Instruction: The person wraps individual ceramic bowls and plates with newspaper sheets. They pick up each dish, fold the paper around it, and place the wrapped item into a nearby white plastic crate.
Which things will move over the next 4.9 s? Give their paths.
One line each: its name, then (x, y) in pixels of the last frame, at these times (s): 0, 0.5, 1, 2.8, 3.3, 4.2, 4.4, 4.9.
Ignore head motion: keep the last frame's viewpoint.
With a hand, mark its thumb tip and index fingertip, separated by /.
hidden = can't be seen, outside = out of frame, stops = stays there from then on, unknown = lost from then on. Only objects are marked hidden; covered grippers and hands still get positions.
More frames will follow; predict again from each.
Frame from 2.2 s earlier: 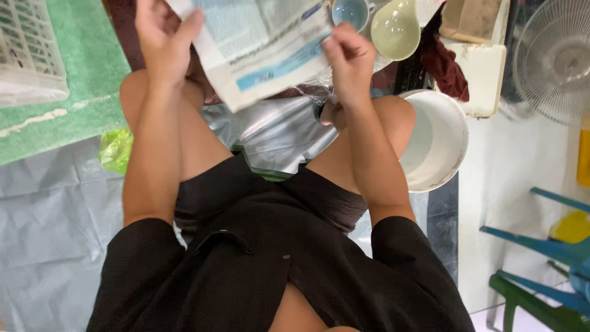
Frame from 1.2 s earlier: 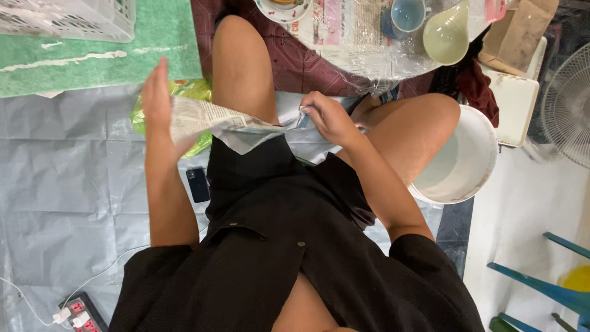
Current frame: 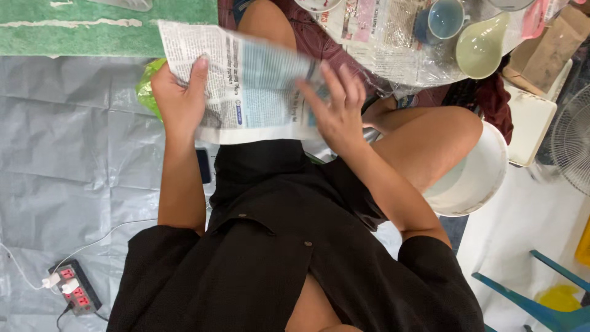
newspaper sheet with light blue panels: (247, 88) (242, 67) (234, 51) (241, 63) (248, 72) (276, 63) (279, 61) (282, 65)
small pale blue ceramic cup: hidden hidden hidden outside (259, 51) hidden hidden (272, 63)
left hand: (202, 60)/(202, 57) (195, 56)/(194, 52) (197, 45)/(194, 43) (203, 55)/(199, 49) (203, 69)/(200, 65) (238, 96)/(253, 80) (252, 99)/(259, 76) (255, 128)/(246, 127)
right hand: (323, 99)/(301, 79) (286, 85)/(293, 43) (258, 62)/(273, 12) outside (280, 81)/(264, 70) (274, 95)/(271, 80) (270, 95)/(262, 72) (276, 85)/(260, 68)

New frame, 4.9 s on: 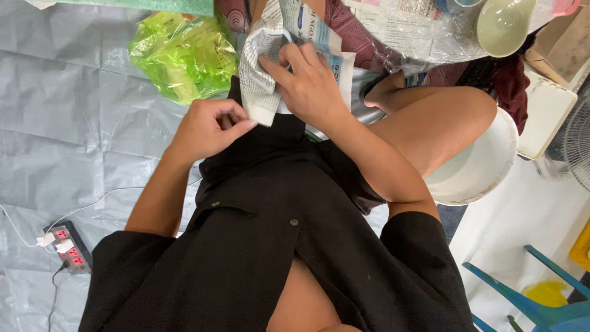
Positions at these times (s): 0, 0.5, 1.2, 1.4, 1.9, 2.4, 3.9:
newspaper sheet with light blue panels: (286, 55) (284, 55) (293, 51) (286, 52) (294, 58) (281, 49) (271, 57)
left hand: (253, 123)/(244, 120) (248, 110)/(243, 106) (257, 94)/(271, 66) (266, 90)/(271, 67) (270, 78)/(263, 72) (274, 85)/(264, 79) (256, 44)/(252, 18)
right hand: (279, 78)/(262, 58) (281, 80)/(260, 60) (279, 82)/(283, 80) (277, 84)/(284, 77) (339, 120)/(318, 88) (277, 70)/(274, 63) (278, 96)/(275, 65)

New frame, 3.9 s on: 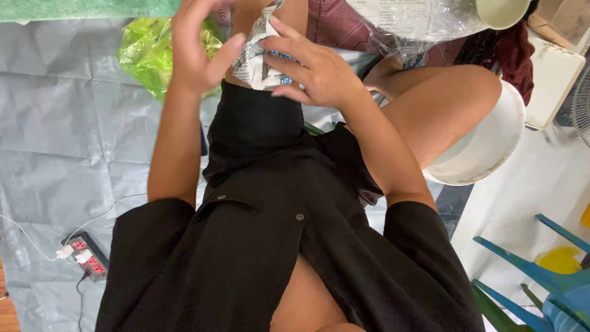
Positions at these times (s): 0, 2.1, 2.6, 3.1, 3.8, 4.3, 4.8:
left hand: (246, 44)/(240, 17) (456, 9)/outside (454, 9)/outside outside outside unknown

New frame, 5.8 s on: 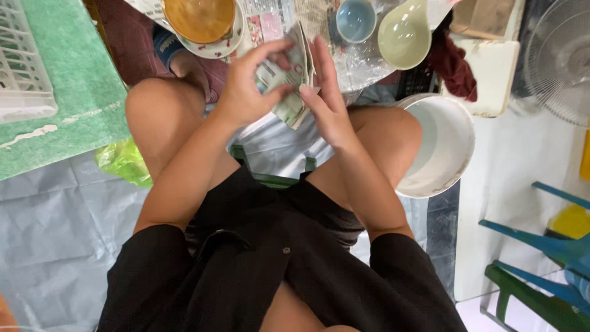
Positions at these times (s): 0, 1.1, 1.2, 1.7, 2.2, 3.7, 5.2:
newspaper sheet with colorful photos: (289, 76) (283, 77) (284, 69) (277, 75) (260, 67) (170, 144) (174, 160)
left hand: (292, 89)/(290, 42) (282, 77)/(277, 67) (272, 66)/(266, 60) (201, 43)/(212, 39) (295, 110)/(269, 105) (163, 202)/(156, 213) (151, 164)/(142, 155)
right hand: (304, 91)/(321, 43) (301, 81)/(305, 79) (318, 68)/(319, 71) (360, 44)/(356, 50) (287, 113)/(292, 81) (214, 169)/(192, 137) unknown

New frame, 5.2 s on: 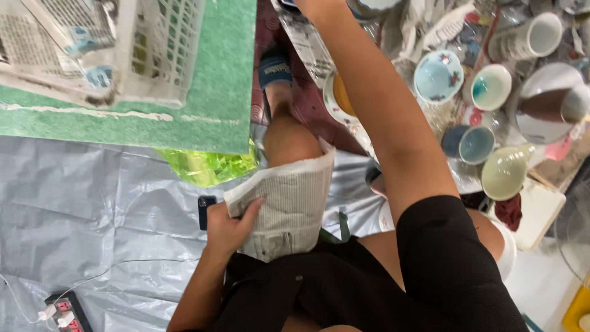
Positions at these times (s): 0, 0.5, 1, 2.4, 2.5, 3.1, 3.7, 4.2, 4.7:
newspaper sheet with colorful photos: (281, 207) (278, 203) (277, 198) (326, 226) (321, 230) (311, 229) (324, 233) (315, 228) (319, 235)
small white ceramic bowl: hidden hidden hidden (314, 232) (314, 232) (319, 225) (325, 227) (313, 225) (316, 233)
left hand: (260, 203)/(253, 190) (259, 200)/(253, 190) (248, 202)/(245, 194) (280, 259)/(299, 254) (285, 258)/(304, 254) (274, 253)/(273, 253) (302, 269)/(313, 253) (305, 247)/(300, 250) (306, 249)/(300, 253)

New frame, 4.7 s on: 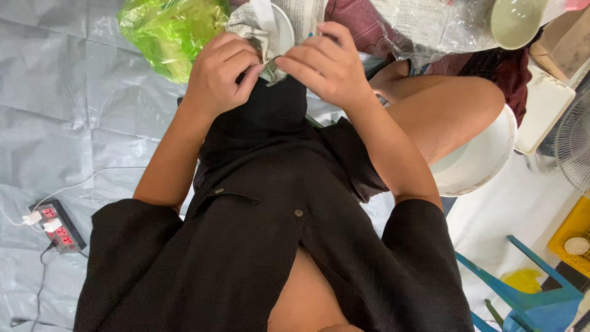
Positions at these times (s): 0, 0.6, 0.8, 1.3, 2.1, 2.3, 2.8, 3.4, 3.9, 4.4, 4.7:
newspaper sheet with colorful photos: (275, 35) (276, 39) (275, 38) (264, 38) (268, 38) (263, 39) (270, 39) (255, 49) (255, 47) (266, 59) (279, 48)
left hand: (262, 65)/(254, 65) (256, 55)/(248, 57) (257, 53)/(248, 54) (254, 68)/(250, 62) (266, 53)/(256, 29) (261, 52)/(251, 29) (265, 53)/(254, 29) (253, 61)/(249, 25) (263, 45)/(269, 13) (260, 53)/(269, 40) (268, 32)/(276, 34)
right hand: (298, 68)/(281, 58) (318, 70)/(305, 58) (298, 68)/(292, 62) (270, 65)/(273, 59) (319, 27)/(325, 9) (308, 48)/(315, 44) (318, 38)/(315, 45) (269, 85)/(256, 47) (273, 83)/(257, 65) (270, 85)/(280, 68) (279, 72)/(275, 45)

